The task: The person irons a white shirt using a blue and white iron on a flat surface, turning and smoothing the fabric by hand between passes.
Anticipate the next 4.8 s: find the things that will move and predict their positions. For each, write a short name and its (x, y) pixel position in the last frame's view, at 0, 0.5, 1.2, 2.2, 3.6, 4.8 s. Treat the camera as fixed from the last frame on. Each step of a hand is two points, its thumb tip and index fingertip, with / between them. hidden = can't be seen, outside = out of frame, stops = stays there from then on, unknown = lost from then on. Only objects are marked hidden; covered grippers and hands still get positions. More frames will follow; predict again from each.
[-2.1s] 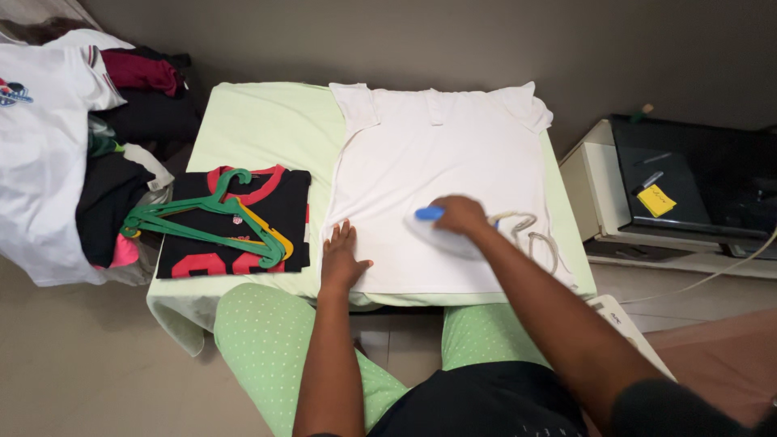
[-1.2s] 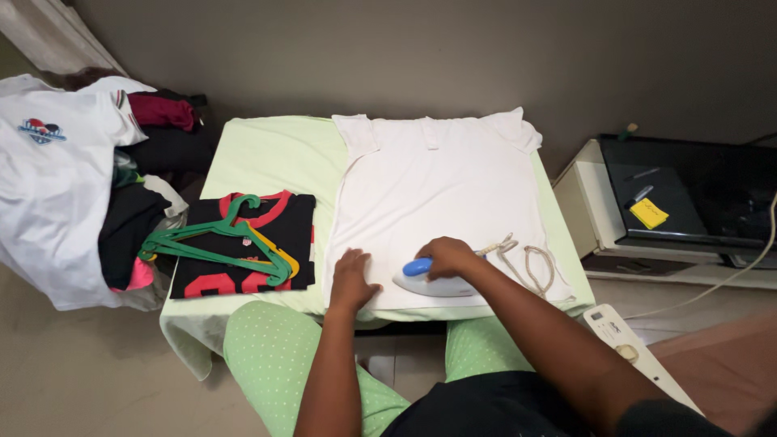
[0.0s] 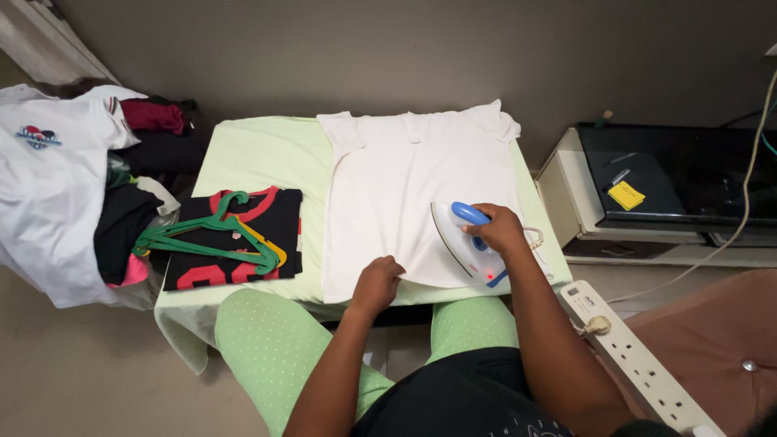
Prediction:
blue and white iron: (471, 243) (458, 234) (413, 198) (403, 165) (397, 162) (374, 155)
white polo shirt with striped collar: (420, 200) (421, 218) (416, 215) (415, 204) (432, 213) (430, 215)
left hand: (396, 278)/(402, 274) (410, 332)/(413, 324) (367, 218)/(357, 198) (347, 162)/(342, 154) (354, 123)/(356, 127) (333, 138)/(324, 136)
right hand: (465, 232)/(470, 211) (450, 223)/(455, 203) (406, 184)/(408, 169) (393, 141)/(397, 143) (384, 139)/(394, 135) (358, 134)/(367, 128)

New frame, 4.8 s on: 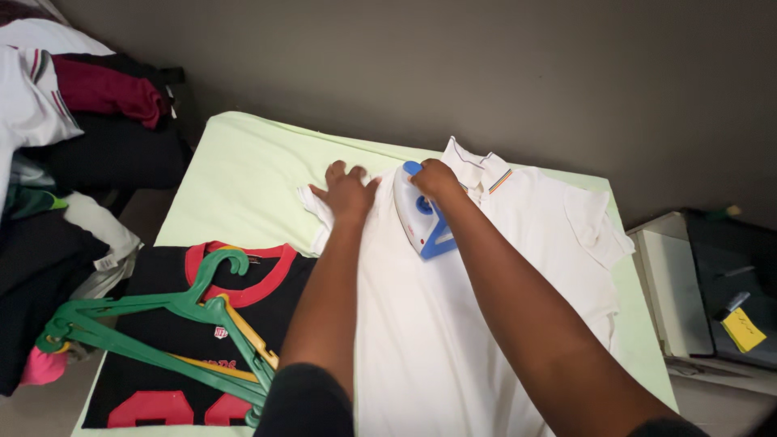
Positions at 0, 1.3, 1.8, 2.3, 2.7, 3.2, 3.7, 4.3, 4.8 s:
blue and white iron: (424, 211) (398, 210) (393, 288) (387, 318) (387, 336) (413, 324) (450, 280) (548, 265) (499, 241)
white polo shirt with striped collar: (476, 303) (472, 330) stops
left hand: (377, 182)/(364, 175) (350, 246)/(338, 210) (351, 345)/(342, 318) (338, 333)/(334, 318) (330, 327)/(329, 319) (364, 333)/(349, 299) (402, 352)/(382, 305) (476, 414)/(479, 365) (474, 427)/(476, 363)
right hand: (409, 178)/(422, 170) (394, 187)/(400, 184) (371, 253)/(391, 248) (364, 287)/(383, 276) (365, 303)/(382, 289) (414, 285)/(418, 275) (440, 246)/(452, 244) (540, 236)/(544, 215) (492, 214)/(495, 201)

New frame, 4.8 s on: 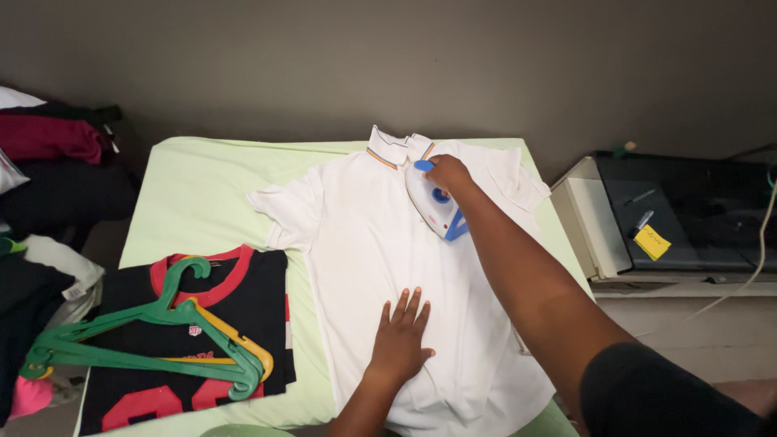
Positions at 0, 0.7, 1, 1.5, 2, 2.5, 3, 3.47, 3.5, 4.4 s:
blue and white iron: (437, 200) (467, 213) (456, 185) (454, 180) (478, 225) (485, 189) (494, 220) (498, 210) (500, 206) (459, 179)
left hand: (433, 354)/(427, 303) (436, 358)/(430, 305) (436, 357)/(428, 304) (438, 356)/(431, 303) (434, 339)/(422, 299) (376, 289)/(360, 264) (432, 219)/(420, 192) (407, 210)/(396, 189) stops
right hand: (425, 178)/(427, 166) (458, 186)/(466, 183) (458, 157)/(461, 155) (451, 157)/(456, 148) (464, 200)/(466, 186) (478, 165)/(485, 152) (485, 198)/(486, 185) (493, 186)/(500, 172) (494, 182)/(503, 168) (456, 154)/(462, 143)

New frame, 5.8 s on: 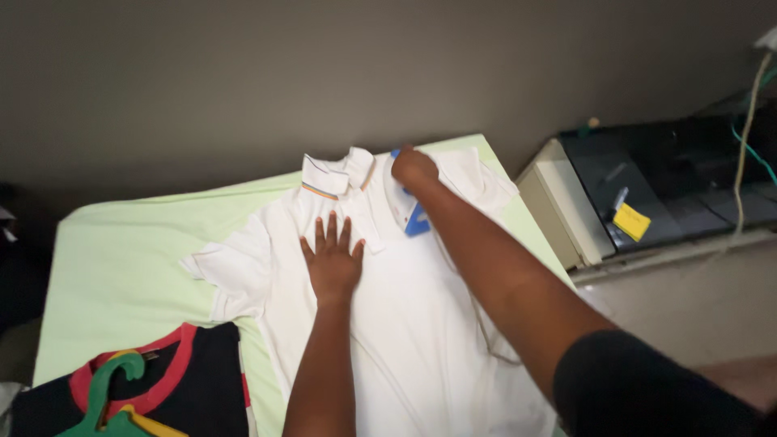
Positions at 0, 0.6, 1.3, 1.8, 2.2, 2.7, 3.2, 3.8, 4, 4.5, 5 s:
blue and white iron: (409, 194) (457, 211) (628, 269) (694, 296) outside (681, 310) (547, 302) (544, 303) (537, 309) (510, 273) (500, 321)
white polo shirt with striped collar: (388, 303) (388, 303) (388, 303) (388, 303) (419, 316) (441, 346) (431, 358) (405, 327) (402, 327) (402, 330) (391, 333)
left hand: (361, 240)/(346, 217) (362, 242)/(347, 218) (389, 352)/(359, 355) (470, 371)/(459, 363) outside/(559, 428) outside (467, 426)/(450, 417) (365, 367)/(353, 372) (354, 370)/(344, 380) (346, 370)/(339, 384) (347, 372)/(337, 386)
right hand: (406, 159)/(410, 152) (446, 191)/(452, 168) (623, 263)/(588, 251) (689, 285)/(659, 269) outside (674, 302)/(657, 269) (535, 278)/(545, 265) (535, 280)/(538, 265) (525, 284)/(531, 267) (503, 246)/(514, 234) (490, 297)/(495, 276)

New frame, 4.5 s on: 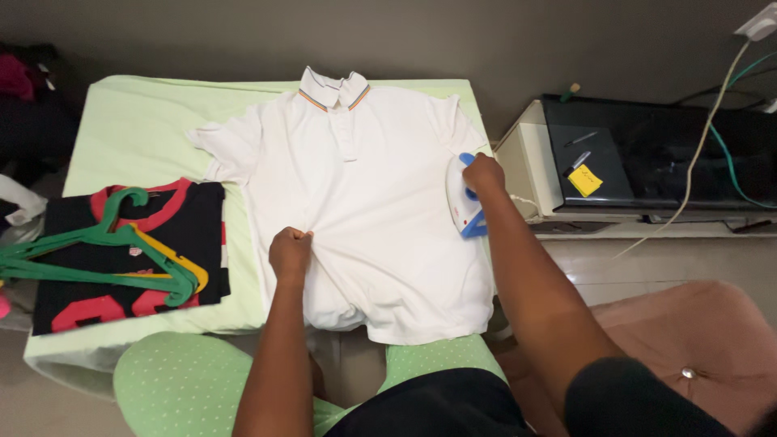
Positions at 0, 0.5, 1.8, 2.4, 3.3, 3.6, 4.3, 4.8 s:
blue and white iron: (467, 197) (446, 227) (422, 241) (435, 236) (376, 237) (328, 277) (342, 238) (309, 248)
left hand: (311, 234)/(304, 243) (312, 236)/(302, 246) (309, 231)/(304, 235) (262, 270)/(246, 275) (219, 276)/(215, 284) (217, 274)/(213, 279) (210, 274)/(205, 281) (211, 269)/(207, 276)
right hand: (466, 171)/(478, 164) (441, 204)/(450, 191) (403, 223)/(409, 208) (417, 215)/(424, 199) (353, 216)/(360, 204) (310, 279)/(306, 256) (318, 233)/(317, 209) (287, 250)/(282, 226)

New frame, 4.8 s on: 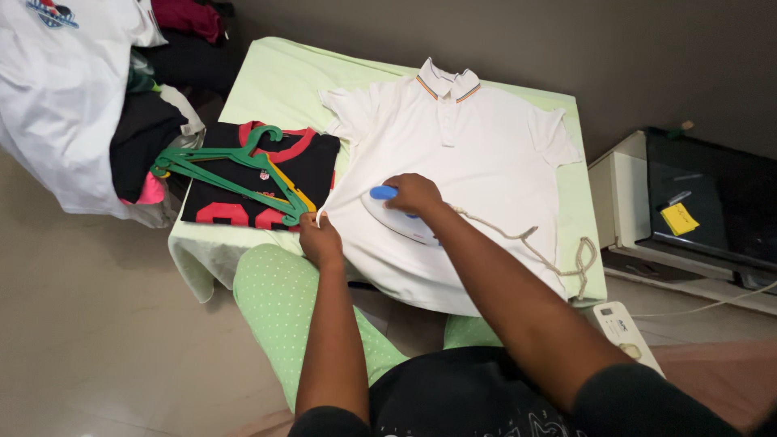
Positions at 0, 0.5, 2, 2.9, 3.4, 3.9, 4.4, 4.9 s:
blue and white iron: (404, 215) (441, 238) (420, 242) (513, 210) (511, 228) (525, 225) (508, 232) (473, 254)
left hand: (322, 214)/(317, 219) (320, 221)/(314, 226) (341, 229)/(323, 210) (353, 233)/(334, 204) (358, 237)/(346, 209) (358, 235)/(346, 207) (340, 222)/(328, 202) (337, 220)/(327, 205)
right hand: (387, 211)/(385, 191) (425, 235)/(420, 215) (408, 246)/(397, 224) (500, 201)/(501, 183) (498, 222)/(497, 201) (514, 221)/(515, 201) (488, 232)/(491, 207) (456, 259)/(453, 234)

